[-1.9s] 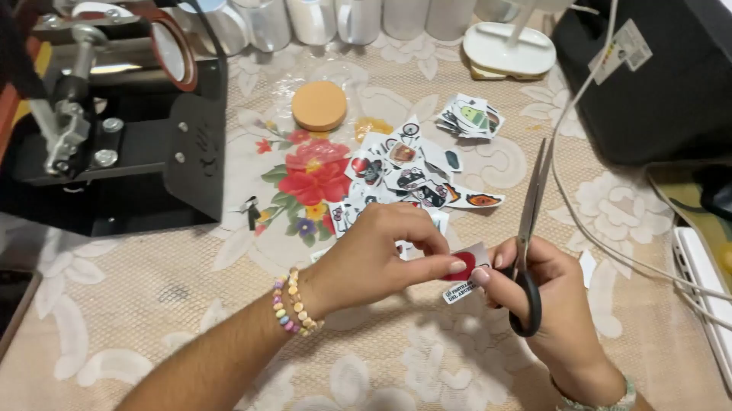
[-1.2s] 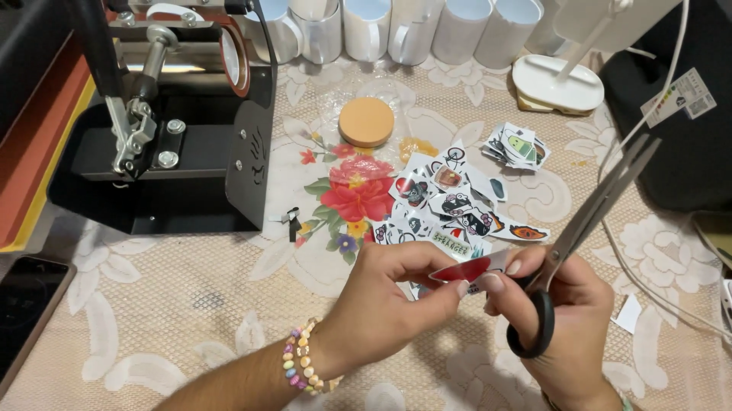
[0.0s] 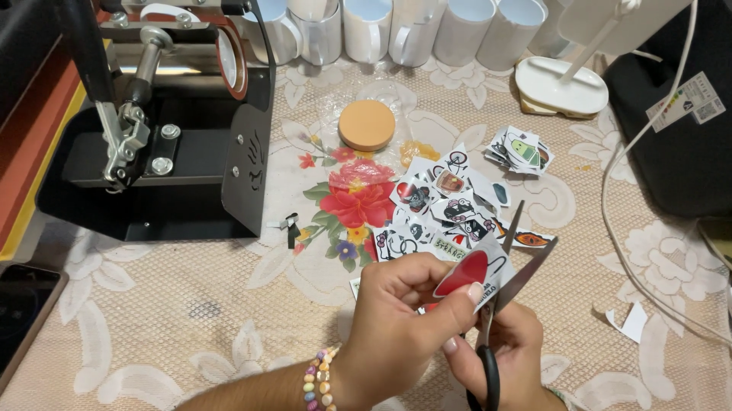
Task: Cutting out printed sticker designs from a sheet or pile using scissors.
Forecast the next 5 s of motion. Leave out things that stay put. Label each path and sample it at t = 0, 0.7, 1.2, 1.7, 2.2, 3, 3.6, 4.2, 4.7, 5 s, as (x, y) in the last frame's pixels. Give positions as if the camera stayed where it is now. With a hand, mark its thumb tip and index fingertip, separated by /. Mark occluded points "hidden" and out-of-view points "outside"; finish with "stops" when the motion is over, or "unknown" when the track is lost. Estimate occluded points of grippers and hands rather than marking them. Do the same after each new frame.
red heart sticker: (467, 276) (478, 262) (482, 257) (482, 263) (481, 266) (472, 268) (459, 278) (461, 280) (459, 277) (457, 285)
left hand: (476, 294)/(467, 301) (477, 280)/(463, 294) (473, 275)/(449, 295) (470, 282)/(458, 302) (476, 283)/(464, 298) (475, 290)/(465, 303) (480, 286)/(478, 268) (471, 270)/(449, 295) (464, 264)/(449, 281) (464, 274)/(443, 292)
right hand: (446, 338)/(449, 317) (446, 337)/(460, 342) (441, 340)/(458, 345) (441, 339)/(461, 344) (441, 339)/(459, 342) (450, 339)/(464, 343) (450, 340)/(452, 330) (449, 331)/(466, 342) stops

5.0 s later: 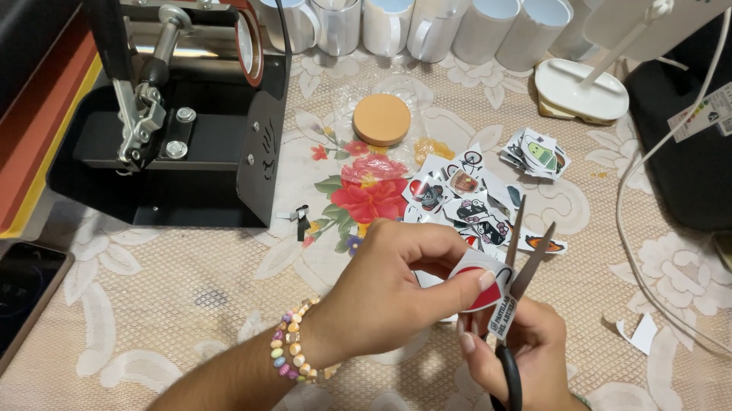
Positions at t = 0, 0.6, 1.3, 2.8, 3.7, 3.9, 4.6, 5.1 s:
black-handled scissors: (504, 308) (505, 309) (506, 309) (523, 304) (517, 305) (513, 304) (504, 311) (502, 315)
red heart sticker: (479, 288) (478, 290) (476, 293) (490, 250) (490, 248) (492, 246) (500, 245) (500, 260)
left hand: (486, 277)/(464, 294) (485, 278)/(462, 299) (483, 282)/(455, 301) (508, 283)/(501, 289) (494, 270)/(487, 280) (490, 265)/(490, 263) (494, 270)/(482, 256) (494, 276)/(471, 317)
right hand: (463, 333)/(479, 345) (464, 334)/(472, 330) (466, 334)/(465, 318) (478, 327)/(491, 331) (474, 330)/(498, 337) (472, 331)/(495, 338) (464, 338)/(491, 348) (461, 343)/(484, 348)

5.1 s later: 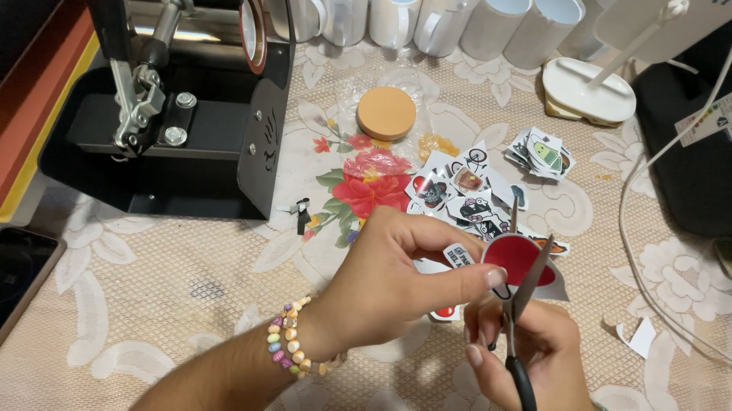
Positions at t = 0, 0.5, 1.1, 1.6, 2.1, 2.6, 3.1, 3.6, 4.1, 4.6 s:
red heart sticker: (516, 261) (515, 267) (514, 274) (518, 273) (505, 275) (494, 281) (486, 288) (487, 285) (498, 291) (493, 290)
left hand: (509, 277)/(484, 319) (500, 275)/(475, 293) (497, 283)/(486, 295) (503, 282)/(488, 304) (506, 296)/(507, 309) (513, 309)/(505, 323) (511, 328)/(503, 309) (512, 323)/(504, 305) (514, 289)/(508, 289) (511, 290)/(505, 290)

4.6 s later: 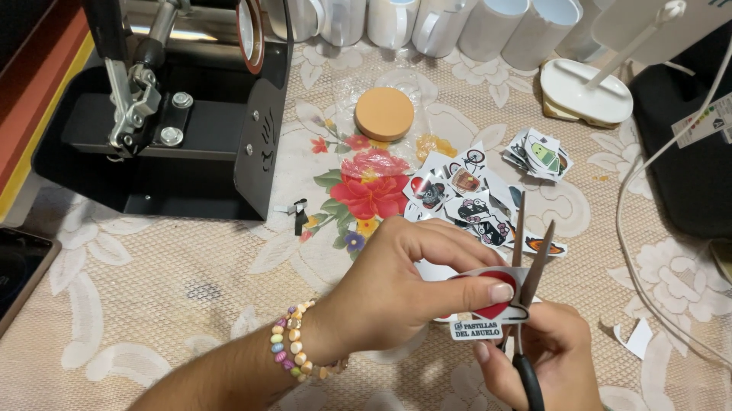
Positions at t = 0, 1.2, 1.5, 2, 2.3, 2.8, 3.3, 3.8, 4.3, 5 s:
red heart sticker: (489, 293) (477, 270) (475, 267) (479, 258) (478, 260) (487, 275) (485, 268) (482, 275) (478, 281) (498, 267)
left hand: (508, 293)/(501, 293) (500, 273)/(495, 263) (498, 269)/(490, 267) (506, 272)/(492, 275) (497, 267)/(498, 265) (506, 284)/(504, 287) (504, 276)/(494, 283) (500, 286)/(499, 275) (494, 298)/(492, 282) (501, 276)/(498, 263)
right hand: (477, 341)/(484, 338) (473, 340)/(495, 350) (473, 338)/(489, 343) (472, 338)/(497, 351) (468, 340)/(494, 348) (474, 339)/(496, 344) (475, 337)/(496, 347) (472, 338)/(496, 351) (472, 344)/(500, 352) (480, 338)/(506, 349)

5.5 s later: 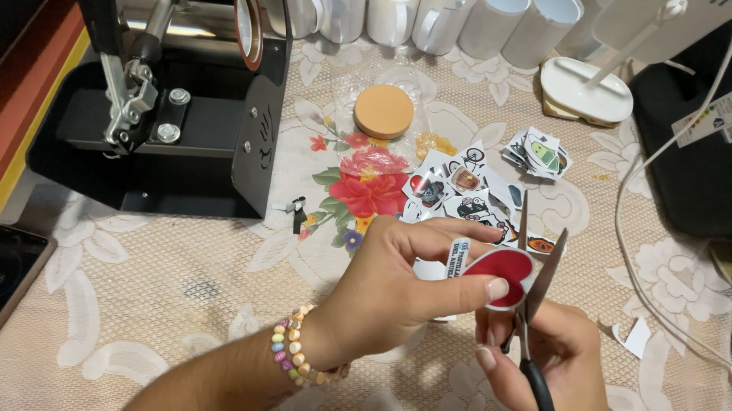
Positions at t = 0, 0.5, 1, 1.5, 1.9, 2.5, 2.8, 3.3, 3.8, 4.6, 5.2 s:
red heart sticker: (499, 279) (493, 280) (491, 288) (491, 290) (491, 292) (498, 291) (498, 293) (504, 299) (506, 299) (503, 291) (496, 280)
left hand: (498, 287)/(436, 304) (494, 289)/(407, 291) (493, 301)/(485, 289) (496, 303)/(489, 293) (497, 303)/(493, 290) (500, 284)/(498, 275) (499, 285)/(500, 274) (500, 293)/(499, 282) (501, 293)/(496, 282) (500, 283)/(492, 273) (497, 268)/(491, 269)
right hand: (476, 344)/(498, 355) (474, 347)/(500, 358) (471, 356)/(497, 367) (471, 351)/(498, 363) (469, 351)/(499, 363) (474, 351)/(499, 359) (475, 352)/(497, 357) (483, 347)/(494, 351) (484, 343)/(484, 303) (480, 337)/(496, 347) (480, 343)/(504, 348)

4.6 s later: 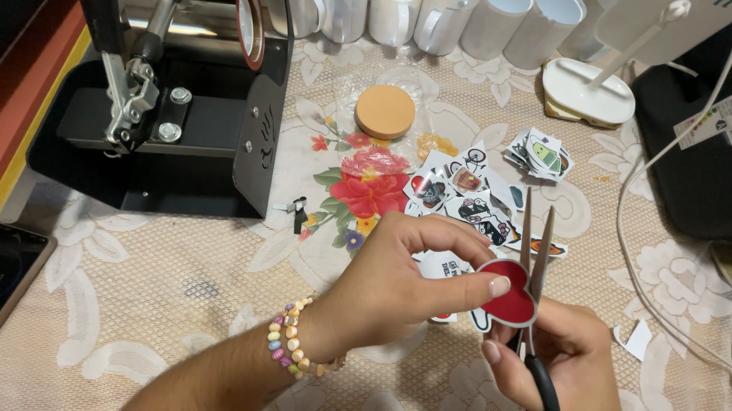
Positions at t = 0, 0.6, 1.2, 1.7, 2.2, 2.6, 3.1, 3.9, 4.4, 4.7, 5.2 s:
black-handled scissors: (528, 317) (532, 315) (566, 314) (605, 295) outside (707, 268) (614, 339) (552, 326) stops
red heart sticker: (506, 292) (499, 281) (377, 272) (332, 283) (334, 290) (330, 291) (332, 286) (344, 285) (385, 335) (414, 371) (414, 368)
white paper offcut: hidden hidden (537, 286) (583, 266) (706, 264) (647, 249) stops
left hand: (503, 284)/(495, 274) (500, 270)/(494, 270) (370, 279)/(373, 268) (326, 296)/(332, 263) (325, 299)/(323, 243) (315, 297)/(307, 266) (320, 301)/(326, 269) (335, 307)/(340, 268) (453, 383)/(455, 369) (372, 215)/(384, 200) (366, 170)/(393, 152)
right hand: (482, 339)/(498, 348) (482, 344)/(506, 349) (523, 338)/(540, 344) (564, 300)/(569, 325) (689, 289)/(688, 300) (690, 276)/(667, 263) (586, 391)/(570, 324) (571, 299)/(568, 291) (414, 400)/(405, 391) (418, 376)/(420, 365) (423, 374)/(420, 363)

